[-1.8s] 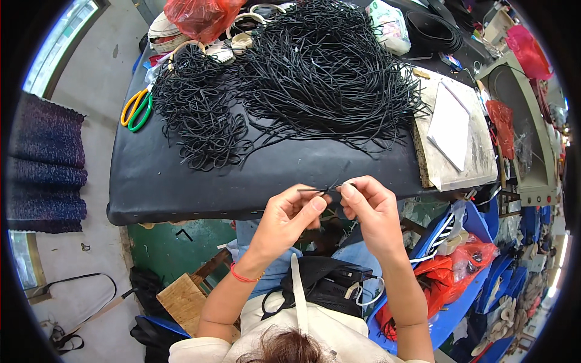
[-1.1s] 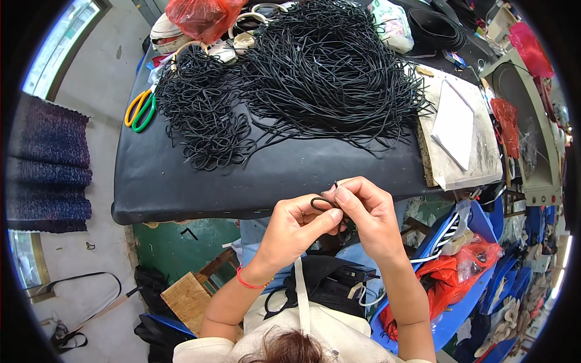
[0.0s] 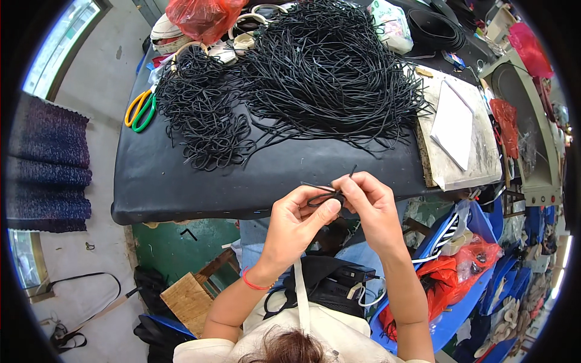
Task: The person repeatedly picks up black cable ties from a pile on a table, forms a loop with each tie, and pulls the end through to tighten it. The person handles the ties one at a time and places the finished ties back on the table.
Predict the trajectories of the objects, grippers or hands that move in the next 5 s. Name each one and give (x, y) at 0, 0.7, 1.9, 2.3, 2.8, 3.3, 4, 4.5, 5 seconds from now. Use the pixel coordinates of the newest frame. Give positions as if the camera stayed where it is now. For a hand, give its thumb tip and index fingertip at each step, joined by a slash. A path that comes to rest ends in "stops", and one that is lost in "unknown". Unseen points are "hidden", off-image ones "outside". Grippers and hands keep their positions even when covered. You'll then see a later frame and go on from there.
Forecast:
thin black cord: hidden hidden (289, 162) (268, 180) (278, 169) (315, 191) (322, 188) (293, 173) (306, 182)
left hand: (332, 201)/(333, 194) (215, 137)/(198, 124) (282, 160)/(293, 160) (264, 175)/(276, 172) (278, 174)/(288, 170) (308, 191)/(318, 191) (317, 202)/(323, 192) (291, 176)/(299, 169) (300, 186)/(311, 183)
right hand: (344, 185)/(337, 189) (332, 133)/(331, 130) (355, 167)/(364, 153) (407, 137)/(410, 138) (316, 207)/(314, 195) (337, 198)/(332, 188) (337, 186)/(337, 181) (309, 208)/(313, 193) (330, 197)/(324, 182)

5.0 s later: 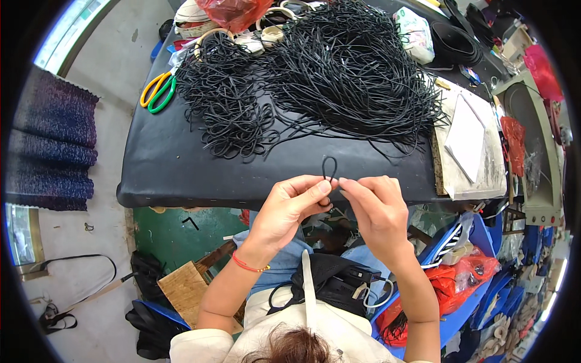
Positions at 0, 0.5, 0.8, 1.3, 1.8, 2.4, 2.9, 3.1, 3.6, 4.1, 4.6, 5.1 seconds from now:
thin black cord: (330, 179) (347, 206) (340, 191) (342, 192) (338, 192) (342, 193) (352, 208) (355, 210) (354, 211) (353, 208) (352, 200) (344, 189)
left hand: (324, 182)/(334, 180) (335, 209)/(340, 202) (335, 201)/(342, 188) (333, 199)/(335, 186) (332, 198)/(335, 185) (339, 201)/(333, 182) (347, 223)/(346, 190) (353, 220)/(348, 203) (354, 222)/(353, 221) (348, 220)/(350, 214) (348, 204)/(349, 208) (342, 187)/(353, 180)
right hand: (352, 196)/(349, 181) (365, 206)/(361, 193) (349, 207)/(345, 197) (342, 216)/(339, 208) (349, 206)/(341, 199) (345, 201)/(350, 200) (356, 187)/(354, 191) (358, 188)/(357, 194) (356, 193)/(361, 212) (364, 181)/(364, 194) (357, 210)/(353, 201) (355, 207)/(348, 197)

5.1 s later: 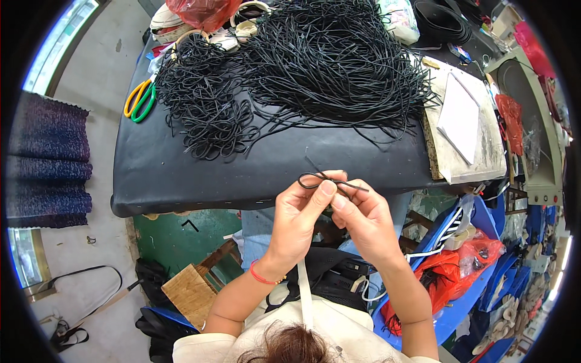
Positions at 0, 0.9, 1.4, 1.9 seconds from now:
thin black cord: (328, 181) (340, 204) (323, 178) (341, 198)
left hand: (324, 179)/(336, 170) (332, 202)/(343, 204) (317, 184)/(328, 174) (339, 203)/(343, 192)
right hand: (341, 199)/(333, 189) (351, 172)/(340, 189) (360, 167)/(343, 160) (349, 182)/(346, 184)

